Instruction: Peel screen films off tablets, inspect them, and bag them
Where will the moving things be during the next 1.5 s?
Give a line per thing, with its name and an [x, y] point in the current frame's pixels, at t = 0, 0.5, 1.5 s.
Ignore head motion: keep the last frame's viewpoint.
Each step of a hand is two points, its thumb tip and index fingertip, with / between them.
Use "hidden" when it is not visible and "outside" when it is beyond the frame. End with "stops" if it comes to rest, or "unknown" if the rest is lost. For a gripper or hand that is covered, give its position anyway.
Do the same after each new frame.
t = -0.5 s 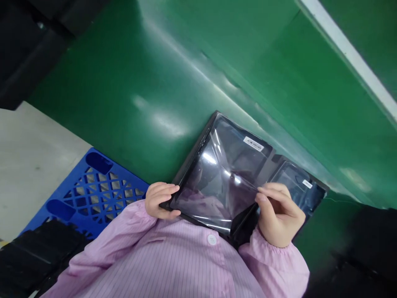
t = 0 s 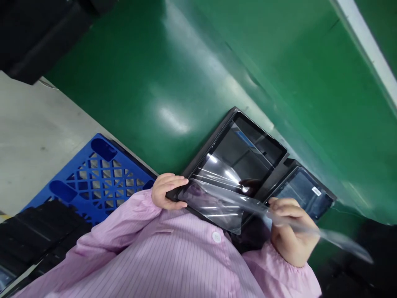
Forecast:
clear screen film: [276, 217] [265, 240] [231, 191]
right hand: [270, 211]/[273, 216] [272, 213]/[278, 221] [262, 206]/[286, 203]

